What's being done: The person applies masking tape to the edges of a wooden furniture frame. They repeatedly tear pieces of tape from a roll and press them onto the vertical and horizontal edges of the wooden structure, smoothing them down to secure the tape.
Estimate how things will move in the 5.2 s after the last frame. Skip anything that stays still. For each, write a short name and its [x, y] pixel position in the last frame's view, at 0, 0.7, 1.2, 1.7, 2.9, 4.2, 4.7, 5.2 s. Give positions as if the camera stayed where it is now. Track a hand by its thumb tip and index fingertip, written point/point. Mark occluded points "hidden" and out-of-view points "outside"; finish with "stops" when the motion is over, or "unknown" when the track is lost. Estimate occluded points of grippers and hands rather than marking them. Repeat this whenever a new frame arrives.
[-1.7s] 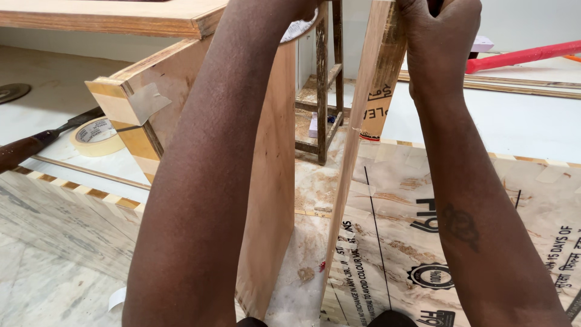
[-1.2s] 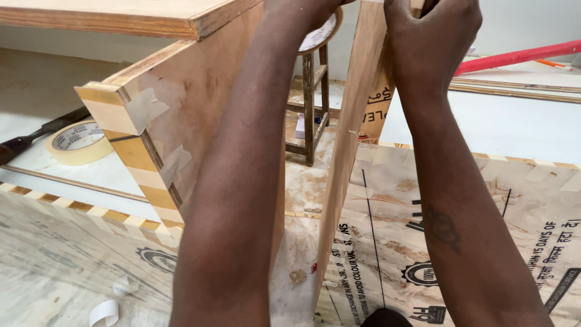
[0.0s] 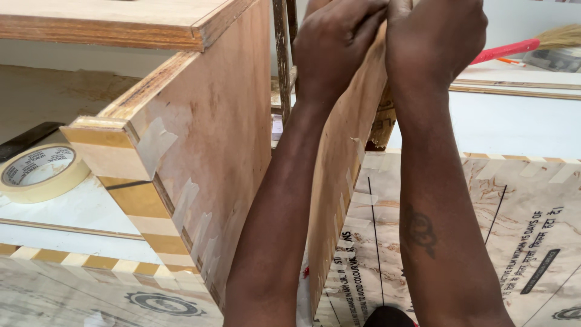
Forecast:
roll of cream masking tape: hidden [342, 107] [376, 113] [386, 119] [384, 129] [377, 131] [375, 140] [358, 141]
left hand: [381, 10]/[377, 5] [369, 49]/outside [417, 64]/outside [430, 63]/[412, 1] [427, 82]/[405, 11] [417, 91]/[406, 12] [421, 94]/[408, 5] [409, 97]/outside
right hand: outside/[428, 5] [454, 1]/[457, 2] [444, 11]/outside [439, 25]/[445, 3] [446, 27]/[433, 25] [429, 39]/[461, 6] [420, 46]/[446, 13] [425, 54]/[438, 15]

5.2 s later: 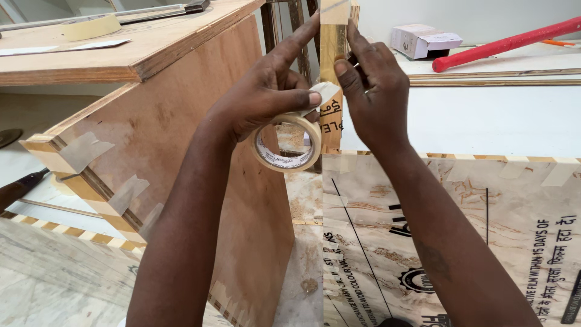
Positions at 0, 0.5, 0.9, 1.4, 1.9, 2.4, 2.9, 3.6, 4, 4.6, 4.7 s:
roll of cream masking tape: [286, 143] [299, 140] [299, 139] [297, 138] [297, 135] [292, 136] [291, 137] [292, 141] [286, 158] [342, 239] [342, 243]
left hand: [319, 102]/[312, 15] [329, 99]/[323, 19] [333, 98]/[322, 19] [330, 101]/[322, 20] [329, 97]/[319, 15] [325, 100]/[320, 20] [326, 100]/[321, 20] [322, 104]/[318, 23] [304, 112]/[297, 67] [344, 209]/[341, 201] [347, 212]/[342, 207]
right hand: [341, 60]/[350, 24] [352, 12]/[351, 8] [352, 14]/[350, 12] [353, 5]/[345, 21] [357, 6]/[351, 3] [350, 8]/[346, 8] [350, 5]/[343, 25] [373, 15]/[359, 18] [372, 70]/[370, 73] [351, 225]/[365, 209] [357, 217]/[364, 198]

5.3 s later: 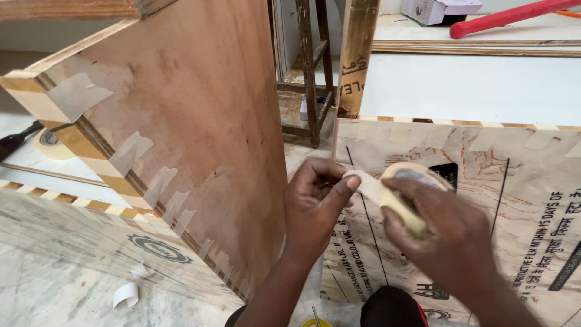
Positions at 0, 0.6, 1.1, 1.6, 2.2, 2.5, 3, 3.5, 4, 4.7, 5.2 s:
roll of cream masking tape: [416, 195] [424, 108] [428, 99] [429, 94] [425, 93] [422, 92] [417, 93] [415, 93] [385, 112] hidden hidden
left hand: [353, 174]/[343, 171] [328, 114]/[326, 115] [317, 109]/[317, 109] [318, 108]/[318, 109] [312, 109]/[313, 108] [309, 109]/[309, 107] [306, 108]/[305, 107] [306, 104]/[306, 104] [325, 93]/[325, 93] [331, 90]/[328, 82] [328, 86]/[330, 83]
right hand: [385, 210]/[390, 183] [383, 136]/[390, 108] [383, 122]/[394, 107] [383, 119]/[392, 102] [380, 123]/[388, 104] [378, 123]/[386, 104] [373, 125]/[382, 105] [373, 120]/[382, 103] [372, 115]/[380, 95] [361, 100]/[367, 73] [357, 100]/[365, 82]

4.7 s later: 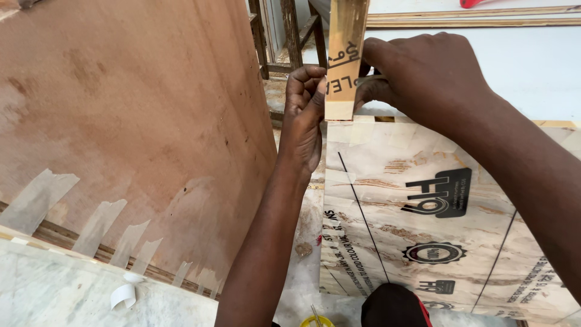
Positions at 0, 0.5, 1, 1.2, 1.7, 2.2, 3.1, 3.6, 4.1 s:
roll of cream masking tape: hidden hidden hidden hidden hidden hidden hidden [408, 40] [374, 65]
left hand: [324, 82]/[321, 70] [319, 77]/[323, 72] [354, 111]/[324, 97] [355, 105]/[325, 89] [356, 99]/[324, 87] [355, 96]/[325, 90] [358, 99]/[325, 88] [355, 91]/[324, 57] [323, 111]/[297, 86]
right hand: [362, 92]/[369, 57] [356, 92]/[367, 70] [350, 94]/[364, 65] [349, 94]/[364, 66] [354, 92]/[362, 68] [356, 84]/[358, 70] [356, 74]/[370, 70] [378, 52]/[400, 30] [359, 104]/[366, 29]

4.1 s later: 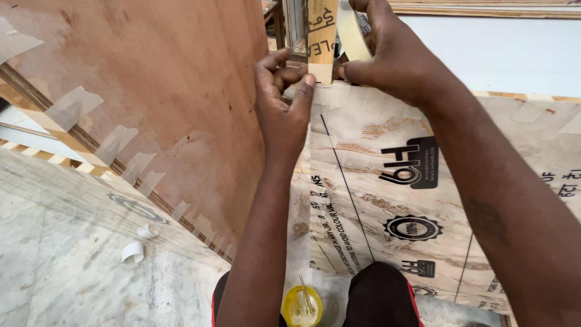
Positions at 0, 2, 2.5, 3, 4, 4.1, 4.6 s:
right hand: [340, 73]/[348, 6] [329, 64]/[345, 7] [329, 66]/[344, 12] [329, 70]/[349, 10] [327, 68]/[350, 7] [329, 66]/[353, 11] [331, 72]/[356, 9]

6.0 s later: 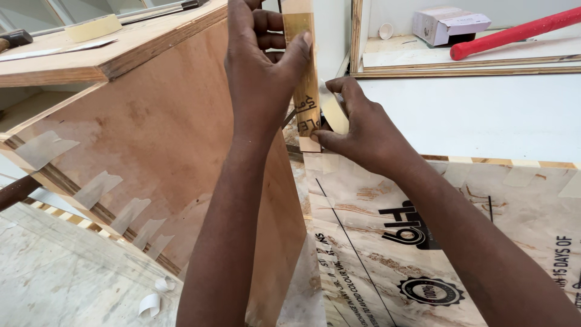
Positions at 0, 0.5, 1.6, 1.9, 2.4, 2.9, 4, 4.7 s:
roll of cream masking tape: [334, 112] [329, 111] [328, 114] [358, 92] [331, 123] [323, 118] [396, 39] [401, 34]
left hand: [307, 33]/[275, 0] [303, 18]/outside outside [282, 14]/[266, 24] [313, 112]/[304, 90] [305, 114]/[305, 107] [259, 45]/[266, 50] [264, 46]/[271, 51]
right hand: [314, 139]/[332, 87] [312, 139]/[329, 88] [311, 141]/[328, 90] [330, 110]/[351, 69] [335, 117]/[325, 95] [312, 127]/[307, 93] [354, 43]/[365, 28] [359, 40]/[370, 32]

